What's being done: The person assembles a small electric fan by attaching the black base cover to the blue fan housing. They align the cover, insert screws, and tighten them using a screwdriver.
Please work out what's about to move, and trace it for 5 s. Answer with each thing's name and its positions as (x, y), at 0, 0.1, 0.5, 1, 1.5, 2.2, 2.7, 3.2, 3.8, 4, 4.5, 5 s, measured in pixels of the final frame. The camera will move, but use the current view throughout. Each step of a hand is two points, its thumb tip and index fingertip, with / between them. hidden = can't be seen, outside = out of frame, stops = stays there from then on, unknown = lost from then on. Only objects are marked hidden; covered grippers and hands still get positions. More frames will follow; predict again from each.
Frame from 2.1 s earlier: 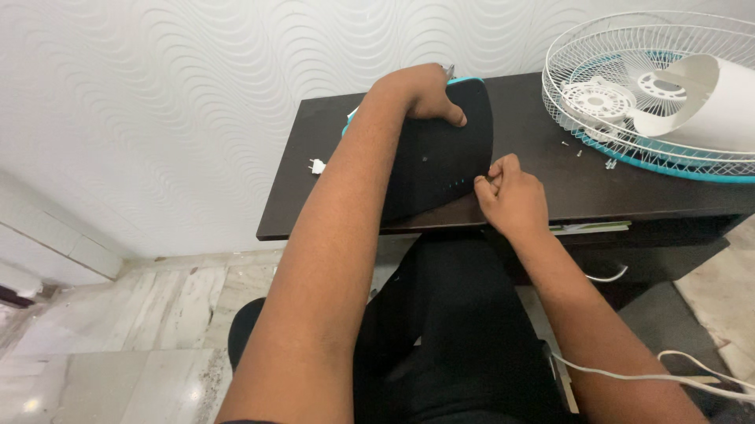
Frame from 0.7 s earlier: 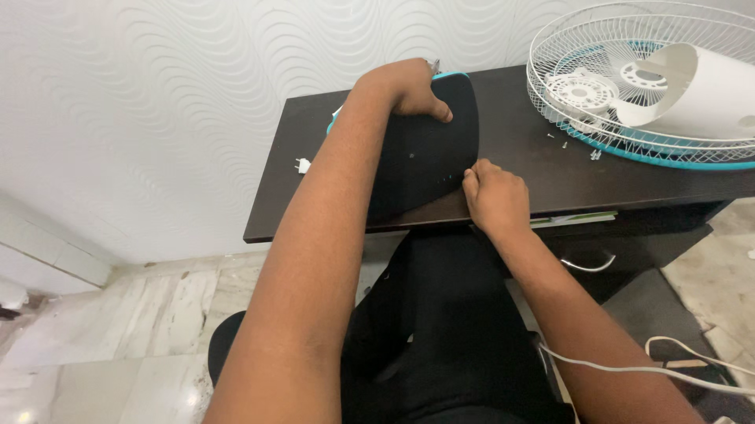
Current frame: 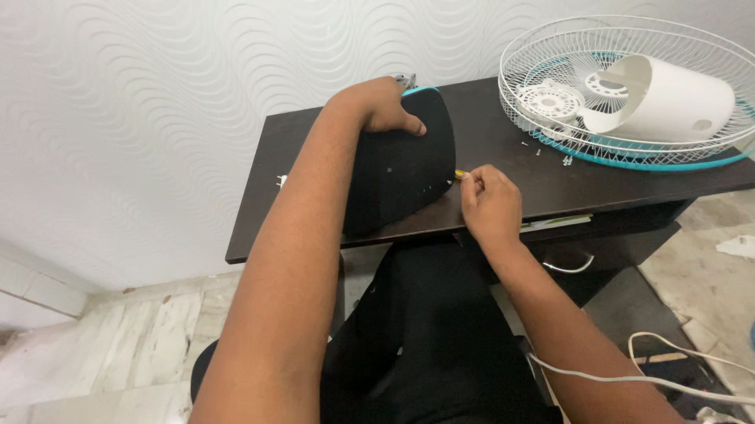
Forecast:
small silver screw: (538, 152) (538, 152) (538, 152) hidden hidden (457, 115) (454, 113) (448, 111) (443, 110) stops
left hand: (419, 136)/(399, 97) (420, 135)/(398, 105) (421, 138)/(396, 112) (422, 138)/(399, 115) (421, 139)/(400, 118) (432, 136)/(416, 110) (431, 146)/(437, 92) (433, 145)/(437, 94) (429, 147)/(425, 98) (431, 145)/(424, 99) (428, 147)/(416, 105) (429, 144)/(419, 103)
right hand: (465, 175)/(471, 183) (472, 177)/(477, 183) (511, 176)/(520, 165) (515, 166)/(536, 145) (505, 163)/(506, 154) (457, 118)/(463, 113) (454, 117)/(459, 109) (449, 116)/(452, 110) (445, 115)/(448, 110) (445, 113)/(448, 107) (440, 112)/(449, 108) (441, 107)/(456, 113)

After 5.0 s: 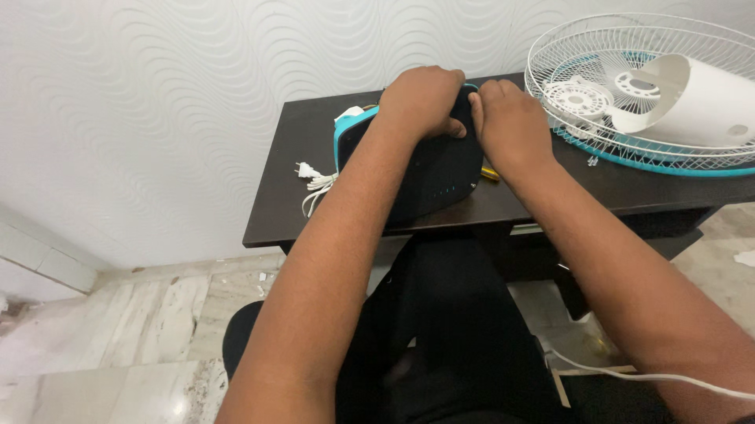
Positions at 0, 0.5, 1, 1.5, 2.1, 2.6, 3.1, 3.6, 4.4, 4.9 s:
right hand: (474, 97)/(489, 104) (475, 92)/(489, 104) (476, 105)/(483, 97) (471, 95)/(489, 109) (473, 104)/(485, 102) (473, 104)/(481, 100) (474, 99)/(484, 99) (474, 105)/(488, 106) (470, 108)/(487, 109) (476, 92)/(472, 114)

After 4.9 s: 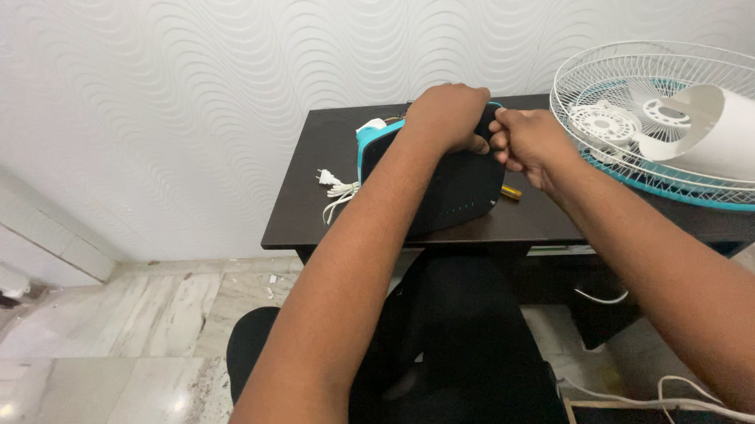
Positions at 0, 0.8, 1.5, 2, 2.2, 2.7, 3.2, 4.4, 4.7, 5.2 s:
yellow-handled screwdriver: (508, 191) (508, 191) (508, 191) (508, 191) (508, 191) (508, 191) (508, 191) (553, 140) (552, 140) (550, 129)
right hand: (501, 112)/(495, 134) (500, 107)/(502, 132) (497, 113)/(498, 146) (499, 131)/(512, 121) (497, 131)/(510, 122) (497, 112)/(492, 144) (495, 118)/(513, 121) (557, 154)/(563, 138) (546, 149)/(551, 131) (549, 142)/(550, 122)

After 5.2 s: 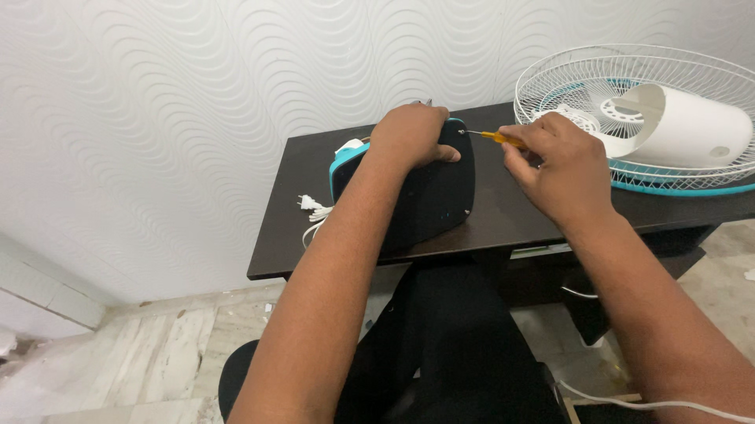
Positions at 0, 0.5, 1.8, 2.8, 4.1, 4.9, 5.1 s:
yellow-handled screwdriver: (500, 138) (499, 139) (482, 130) (495, 137) (499, 145) (502, 152) (506, 153)
small silver screw: (461, 132) (462, 132) (459, 132) (460, 132) (471, 135) (476, 140) (479, 139)
left hand: (453, 162)/(436, 129) (455, 162)/(437, 129) (450, 163)/(433, 130) (452, 164)/(434, 131) (460, 162)/(443, 132) (462, 163)/(449, 136) (466, 163)/(451, 135)
right hand: (505, 148)/(502, 130) (504, 148)/(502, 132) (489, 128)/(505, 131) (502, 149)/(504, 125) (502, 158)/(507, 141) (509, 151)/(499, 154) (510, 160)/(514, 153)

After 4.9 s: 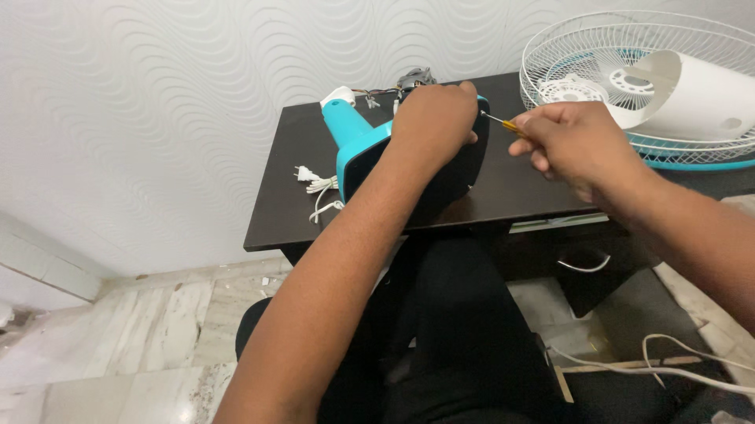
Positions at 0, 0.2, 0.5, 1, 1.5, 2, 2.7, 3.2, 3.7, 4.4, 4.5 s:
yellow-handled screwdriver: (511, 126) (515, 127) (505, 126) (506, 133) (511, 129) (509, 134) (509, 135) (503, 134) (508, 137) (512, 151) (509, 148)
left hand: (467, 137)/(455, 108) (471, 137)/(457, 107) (471, 139)/(458, 109) (479, 135)/(459, 110) (478, 134)/(459, 111) (479, 134)/(460, 111) (480, 133)/(461, 112) (481, 136)/(461, 114) stops
right hand: (518, 124)/(508, 128) (519, 134)/(523, 127) (510, 149)/(513, 130) (511, 136)/(510, 141) (518, 127)/(517, 143) (512, 140)/(510, 135) (515, 137)/(510, 131) (506, 147)/(504, 130) (516, 140)/(507, 138) (509, 145)/(502, 146) (506, 154)/(509, 147)

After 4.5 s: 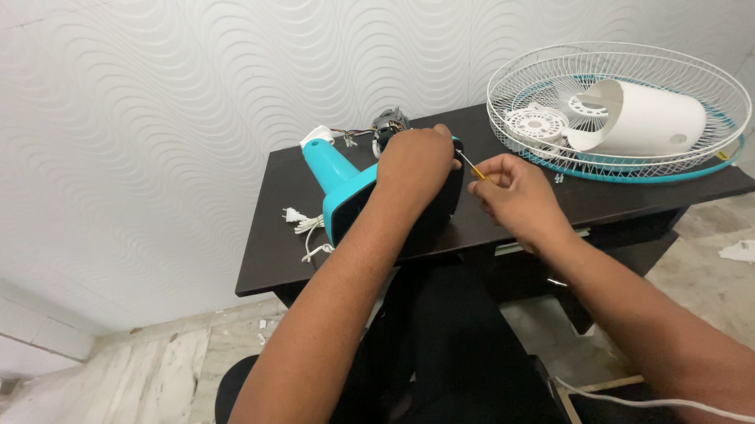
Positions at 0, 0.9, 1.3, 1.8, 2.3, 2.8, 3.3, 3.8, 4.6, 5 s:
yellow-handled screwdriver: (479, 174) (480, 169) (490, 179) (488, 184) (491, 183) (487, 183) (485, 180) (495, 187) (485, 189) (490, 195)
small silver screw: (458, 151) (460, 156) (461, 156) (463, 157) (467, 159) (469, 161) (471, 164) stops
left hand: (457, 167)/(434, 151) (460, 168)/(440, 152) (462, 166)/(441, 151) (462, 167)/(441, 152) (464, 170)/(443, 156) stops
right hand: (477, 180)/(479, 174) (488, 177)/(488, 168) (490, 180)/(496, 171) (491, 180)/(487, 183) (496, 185)/(486, 182) (491, 192)/(488, 185) (489, 196)/(489, 182) (495, 192)/(495, 188) (489, 192)/(481, 190) (491, 201)/(496, 193)

